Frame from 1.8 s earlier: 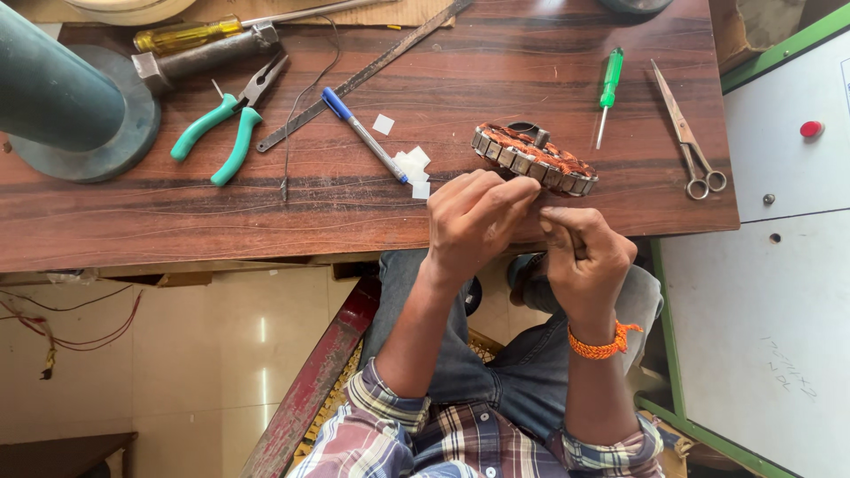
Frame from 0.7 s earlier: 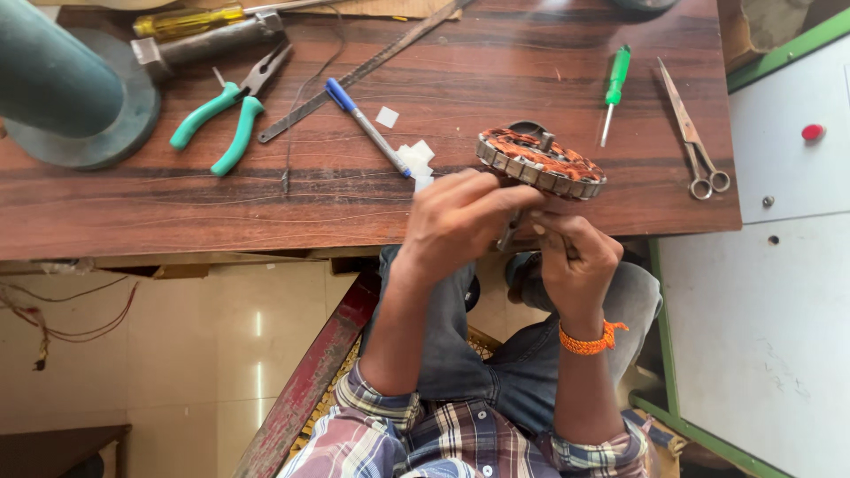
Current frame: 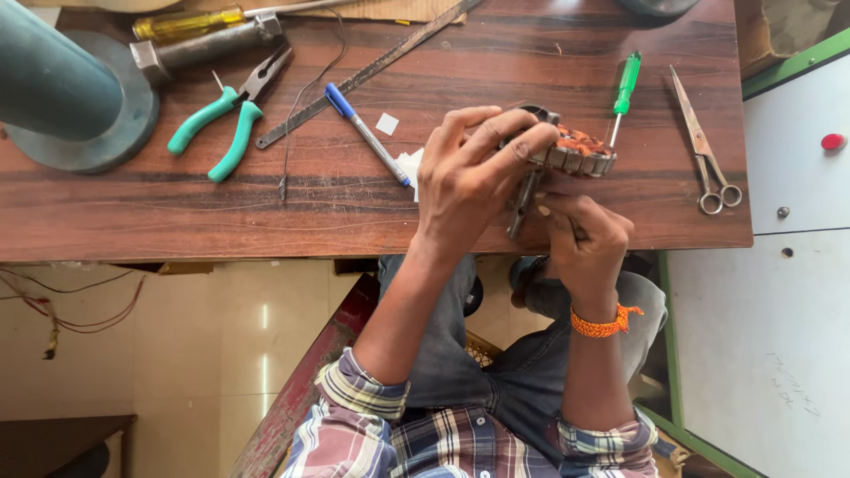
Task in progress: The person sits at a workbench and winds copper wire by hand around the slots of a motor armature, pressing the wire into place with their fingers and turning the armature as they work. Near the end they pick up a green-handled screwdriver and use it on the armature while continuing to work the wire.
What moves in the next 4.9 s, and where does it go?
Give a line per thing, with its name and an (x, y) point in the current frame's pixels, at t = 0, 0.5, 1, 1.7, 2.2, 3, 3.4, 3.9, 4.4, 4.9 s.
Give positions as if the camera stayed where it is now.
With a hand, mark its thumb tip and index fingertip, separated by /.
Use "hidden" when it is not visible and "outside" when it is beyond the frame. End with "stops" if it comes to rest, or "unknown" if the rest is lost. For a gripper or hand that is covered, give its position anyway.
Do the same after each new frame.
thin copper wire strand: (538, 198) (528, 210) (563, 137) (604, 151) (575, 181) (592, 167) (547, 186) (537, 195) (536, 206) (549, 138)
left hand: (530, 161)/(549, 124) (520, 198)/(547, 182) (545, 168)/(537, 168) (555, 184)/(560, 154) (541, 178)/(564, 139) (523, 176)/(566, 132) (515, 185)/(562, 131) (507, 186)/(559, 128) (538, 202)/(551, 188) (530, 169)/(523, 170)
right hand: (555, 208)/(546, 198) (549, 216)/(539, 209) (572, 136)/(584, 139) (604, 143)/(623, 150) (580, 180)/(592, 180) (598, 168)/(610, 169) (562, 188)/(562, 183) (550, 199)/(552, 194) (541, 209)/(547, 209) (561, 141)/(573, 137)

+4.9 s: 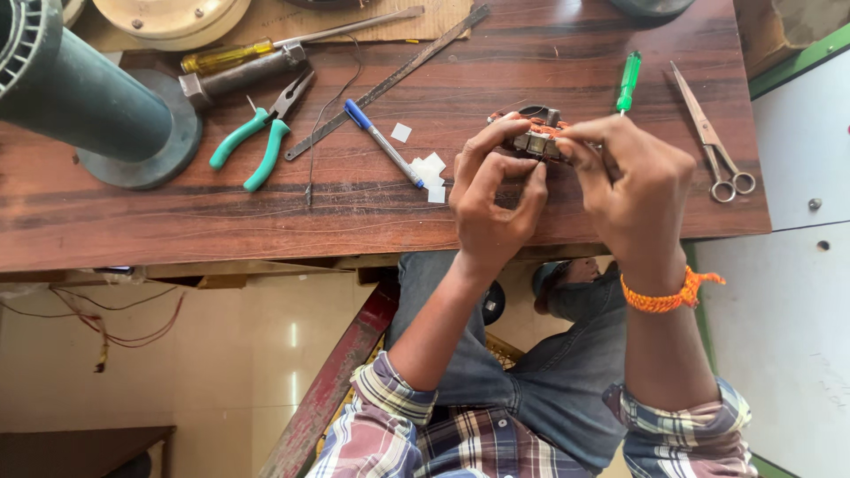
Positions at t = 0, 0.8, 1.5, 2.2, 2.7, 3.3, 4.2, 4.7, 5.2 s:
thin copper wire strand: (554, 137) (607, 143) (545, 188) (571, 154) (559, 108) (583, 178) (585, 175) (549, 185) (565, 188)
left hand: (537, 168)/(530, 169) (545, 173)/(555, 145) (548, 179)/(563, 146) (543, 167)/(533, 170) (550, 166)/(540, 168) (544, 177)/(547, 168) (518, 193)/(570, 133) (520, 186)/(565, 152) (556, 186)/(547, 174)
right hand: (565, 139)/(577, 134) (610, 139)/(627, 142) (553, 192)/(560, 190) (583, 156)/(593, 150) (575, 104)/(577, 99) (594, 178)/(600, 175) (603, 175)/(601, 165) (575, 195)/(564, 179) (577, 184)/(584, 180)

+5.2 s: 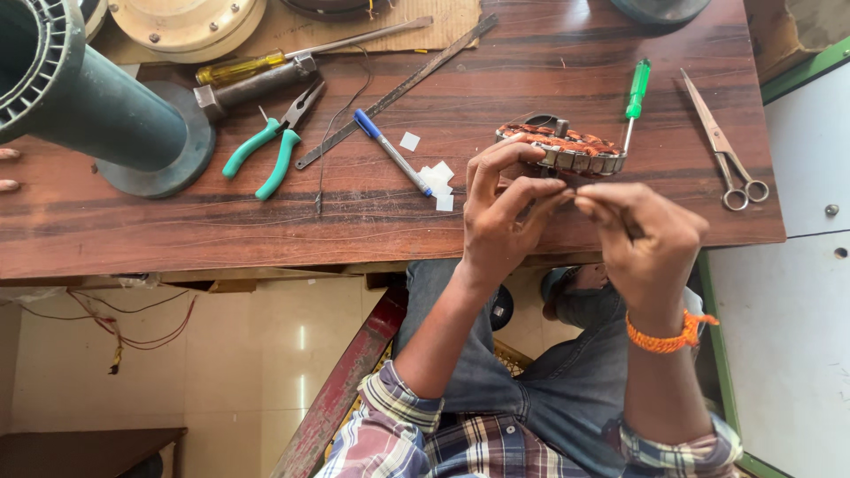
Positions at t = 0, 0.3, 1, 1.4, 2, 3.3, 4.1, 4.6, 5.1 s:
thin copper wire strand: (574, 195) (563, 136) (596, 183) (569, 199) (571, 142) (563, 198) (575, 196) (571, 134) (618, 163)
left hand: (565, 193)/(556, 182) (558, 175)/(547, 172) (561, 180)/(554, 175) (562, 192)/(583, 179) (562, 178)/(551, 180) (557, 181)/(552, 176) (560, 184)/(551, 182) (563, 176)/(551, 177) (569, 178)/(557, 180)
right hand: (586, 192)/(593, 187) (575, 131)/(582, 132) (605, 180)/(615, 185) (584, 199)/(586, 196) (584, 140)/(594, 142) (579, 204)/(574, 197) (583, 194)/(593, 189) (582, 131)/(595, 138) (620, 159)/(640, 163)

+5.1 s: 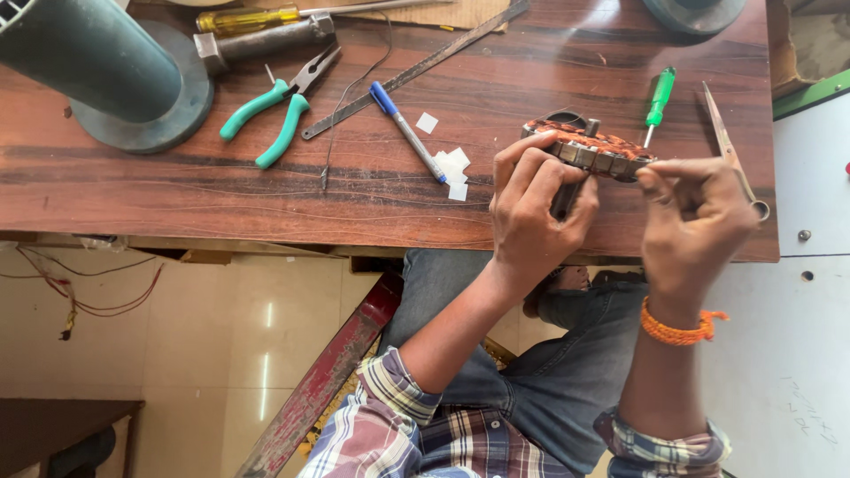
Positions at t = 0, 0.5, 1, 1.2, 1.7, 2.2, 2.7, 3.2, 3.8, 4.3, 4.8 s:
thin copper wire strand: (637, 169) (596, 194) (617, 184) (595, 136) (622, 123) (610, 190) (603, 211) (593, 135) (644, 157) (595, 198) (600, 179)
left hand: (588, 178)/(577, 179) (581, 193)/(604, 177) (582, 182)/(574, 185) (578, 176)/(569, 178) (583, 173)/(572, 177) (584, 182)/(581, 176) (593, 186)/(593, 185) (581, 173)/(570, 177) (584, 179)/(574, 183) (584, 191)/(606, 178) (584, 179)/(577, 181)
right hand: (639, 164)/(657, 171) (597, 196)/(607, 198) (626, 186)/(636, 187) (608, 141)/(618, 139) (632, 124)/(638, 125) (616, 187)/(625, 188) (609, 210)/(618, 209) (601, 136)/(611, 139) (646, 157)/(658, 165) (604, 198)/(608, 200) (609, 177)/(622, 182)

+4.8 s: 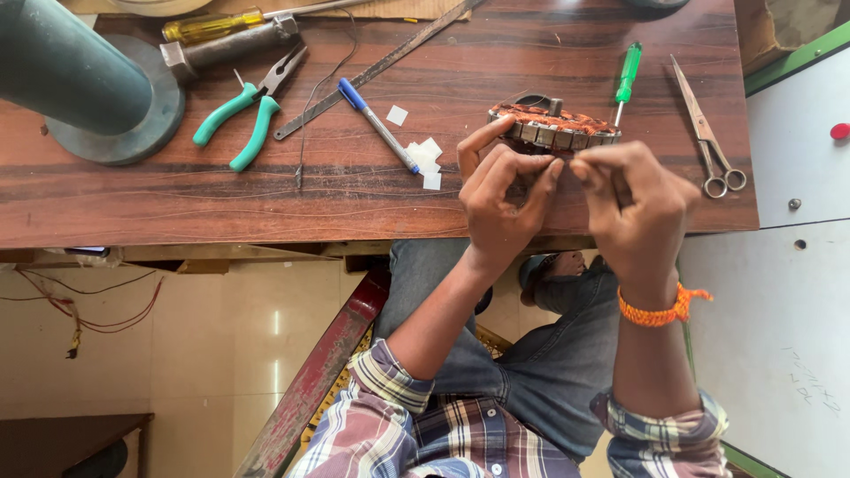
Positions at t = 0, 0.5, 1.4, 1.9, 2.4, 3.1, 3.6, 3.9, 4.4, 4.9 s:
thin copper wire strand: (571, 159) (577, 98) (581, 186) (560, 105) (611, 134) (588, 177) (576, 97) (615, 127) (574, 180) (582, 126)
left hand: (556, 161)/(548, 163) (554, 152)/(541, 159) (570, 168)/(572, 161) (555, 151)/(546, 154) (564, 156)/(561, 153) (563, 159)/(556, 165) (557, 152)/(546, 157) (557, 153)/(548, 157) (566, 169)/(585, 158) (557, 155)/(549, 160)
right hand: (580, 157)/(593, 161) (593, 100)/(597, 106) (589, 183)/(598, 184) (577, 106)/(580, 110) (614, 131)/(629, 146) (593, 174)/(605, 176) (590, 101)/(593, 107) (618, 127)/(631, 128) (581, 180)/(589, 184) (591, 125)/(601, 133)

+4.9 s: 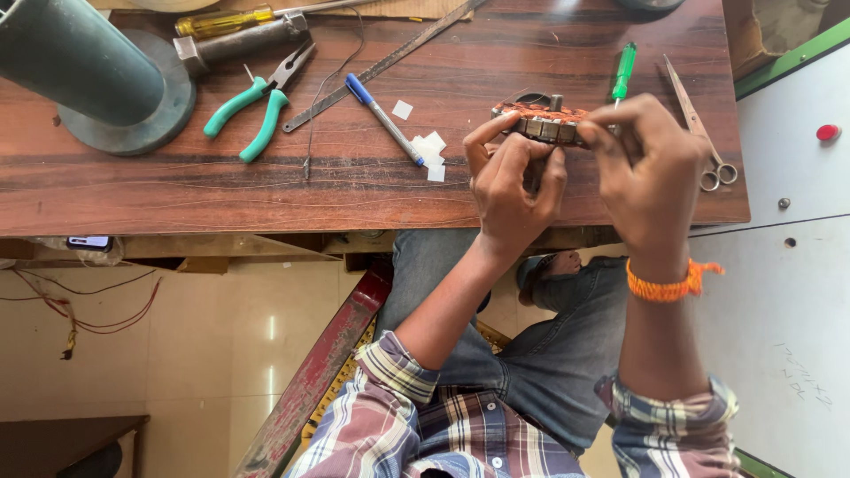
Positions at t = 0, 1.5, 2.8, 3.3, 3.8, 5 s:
thin copper wire strand: (579, 122) (551, 110) (605, 144) (586, 160) (565, 169) (599, 113)
left hand: (556, 151)/(548, 156) (554, 152)/(546, 154) (541, 165)/(580, 119) (537, 170)/(581, 109) (535, 169)/(582, 114) (555, 154)/(546, 160)
right hand: (588, 122)/(598, 129) (561, 107)/(572, 111) (610, 142)/(620, 152) (594, 160)/(596, 157) (580, 172)/(575, 164) (603, 109)/(614, 120)

